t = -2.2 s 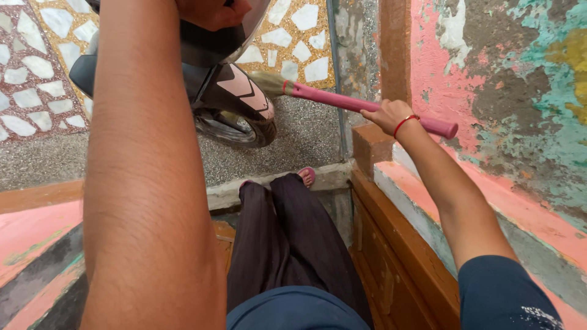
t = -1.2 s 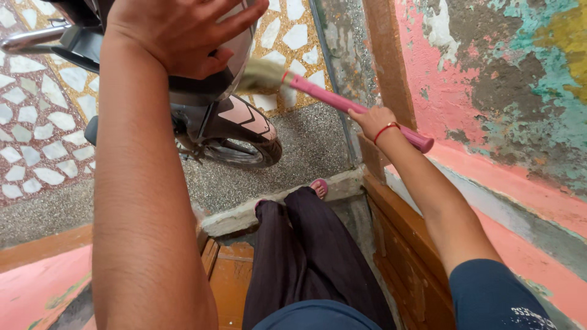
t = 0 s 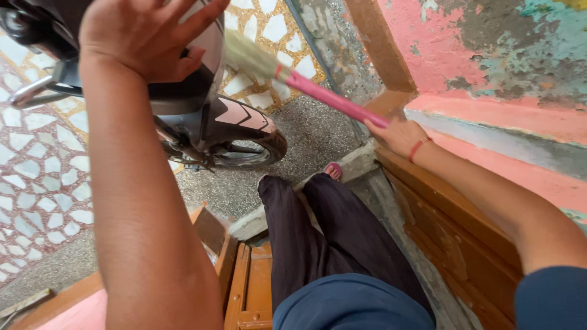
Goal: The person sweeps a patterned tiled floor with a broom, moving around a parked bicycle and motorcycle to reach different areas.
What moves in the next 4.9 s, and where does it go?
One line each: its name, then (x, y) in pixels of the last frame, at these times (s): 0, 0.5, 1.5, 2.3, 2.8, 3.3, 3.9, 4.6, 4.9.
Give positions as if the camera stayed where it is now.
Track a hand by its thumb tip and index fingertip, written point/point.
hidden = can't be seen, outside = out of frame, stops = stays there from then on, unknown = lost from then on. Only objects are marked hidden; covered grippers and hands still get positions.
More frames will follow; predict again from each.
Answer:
grass broom with pink handle: (303, 85) (310, 103) (277, 87) (330, 127) (282, 91) (323, 60) (310, 56) outside outside
left hand: (196, 42)/outside (192, 44)/(194, 8) (196, 43)/outside (195, 39)/outside (193, 34)/outside (195, 36)/outside (199, 40)/outside (200, 30)/outside outside
right hand: (385, 135)/(366, 121) (363, 183)/(364, 160) (275, 106)/(279, 106) (356, 235)/(363, 191) (291, 126)/(289, 118) (359, 142)/(353, 108) (317, 87)/(321, 90) outside (428, 49)/outside

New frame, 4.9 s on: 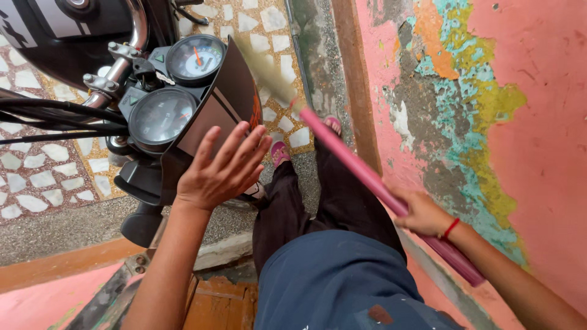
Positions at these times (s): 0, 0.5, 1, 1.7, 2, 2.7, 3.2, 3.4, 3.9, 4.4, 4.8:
grass broom with pink handle: (338, 148) (312, 111) (306, 90) (264, 102) (256, 80) (293, 36) (314, 98) (329, 147) (303, 57) (328, 114) (351, 135)
left hand: (260, 167)/(268, 136) (231, 88)/(196, 53) (225, 79)/(191, 51) (247, 93)/(245, 60) (245, 97)/(244, 63) (242, 86)/(235, 51) (252, 85)/(243, 48) (246, 84)/(240, 48) (242, 78)/(232, 48) (239, 80)/(231, 46) (241, 80)/(232, 54)
right hand: (392, 217)/(379, 176) (350, 124)/(335, 110) (376, 109)/(351, 91) (300, 109)/(286, 101) (270, 92)/(259, 80) (339, 63)/(333, 54) (387, 102)/(360, 88) (388, 138)/(362, 130) (347, 63)/(334, 51) (399, 108)/(369, 100) (390, 126)/(373, 120)

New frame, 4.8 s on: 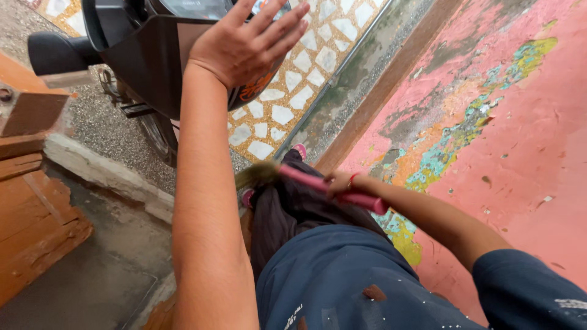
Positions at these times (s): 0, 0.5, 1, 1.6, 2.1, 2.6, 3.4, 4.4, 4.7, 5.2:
grass broom with pink handle: (301, 178) (367, 83) (319, 143) (350, 107) (384, 86) (278, 232) (340, 105) (394, 95) (390, 85) (398, 42)
left hand: (282, 43)/(296, 20) (279, 43)/(290, 22) (285, 43)/(300, 18) (284, 43)/(305, 17) (287, 53)/(306, 24) (284, 66)/(300, 27) (286, 60)/(301, 24) (338, 41)/(334, 11) (340, 37)/(336, 15) (336, 41)/(337, 21)
right hand: (331, 198)/(324, 184) (387, 122)/(388, 104) (358, 200)/(351, 170) (377, 144)/(376, 128) (379, 160)/(392, 136) (260, 262)/(260, 259) (300, 153)/(318, 141) (360, 166)/(377, 148) (373, 126)/(381, 115) (400, 121)/(402, 94)

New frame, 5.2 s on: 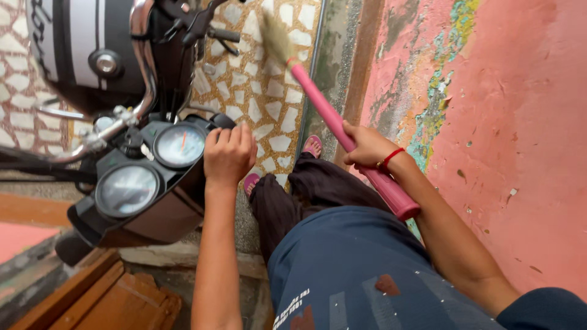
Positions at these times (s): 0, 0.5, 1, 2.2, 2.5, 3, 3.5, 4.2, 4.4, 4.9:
grass broom with pink handle: (314, 93) (278, 186) (251, 146) (319, 86) (311, 58) (317, 140) (307, 102) (254, 103) (256, 85) (327, 102)
left hand: (253, 138)/(245, 123) (207, 167)/(189, 150) (210, 154)/(184, 149) (221, 166)/(209, 151) (226, 166)/(212, 149) (238, 178)/(226, 156) (261, 155)/(272, 141) (269, 157)/(282, 146) (266, 155)/(283, 142) (266, 152)/(278, 140)
right hand: (348, 161)/(343, 130) (335, 182)/(312, 171) (305, 134)/(292, 137) (379, 129)/(377, 121) (363, 125)/(363, 116) (380, 192)/(370, 182) (337, 202)/(342, 187) (244, 175)/(248, 171) (258, 147)/(256, 139) (300, 206)/(325, 180)

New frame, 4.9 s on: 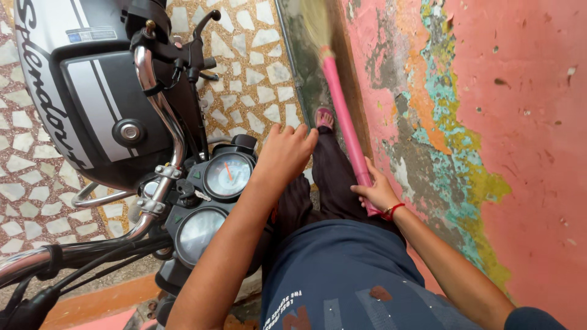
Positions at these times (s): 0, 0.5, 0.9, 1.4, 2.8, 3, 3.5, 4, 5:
grass broom with pink handle: (332, 78) (302, 46) outside (312, 102) outside outside (287, 10) outside outside
left hand: (304, 147)/(310, 132) (279, 135)/(276, 119) (271, 120)/(264, 108) (272, 123)/(264, 109) (297, 62)/(284, 47) (278, 36)/(267, 17) (265, 24)/(259, 4) (249, 15)/outside (254, 16)/outside
right hand: (350, 186)/(361, 152) (317, 104)/(317, 88) (353, 84)/(352, 51) (431, 113)/(393, 98) (344, 42)/(330, 22) (361, 39)/(342, 19) (368, 59)/(357, 36) (385, 76)/(371, 45) (312, 37)/(310, 1)

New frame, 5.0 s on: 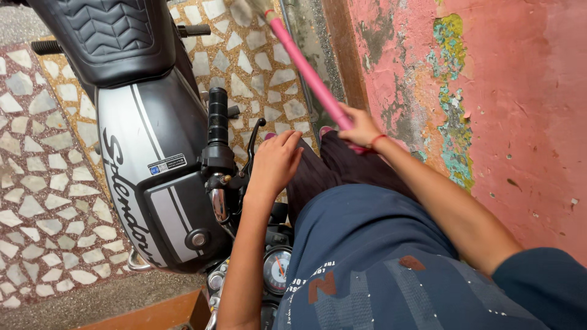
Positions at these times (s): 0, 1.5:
grass broom with pink handle: (286, 41) (317, 40)
left hand: (301, 150)/(298, 132) (315, 110)/(309, 94)
right hand: (342, 138)/(340, 103) (349, 99)/(341, 75)

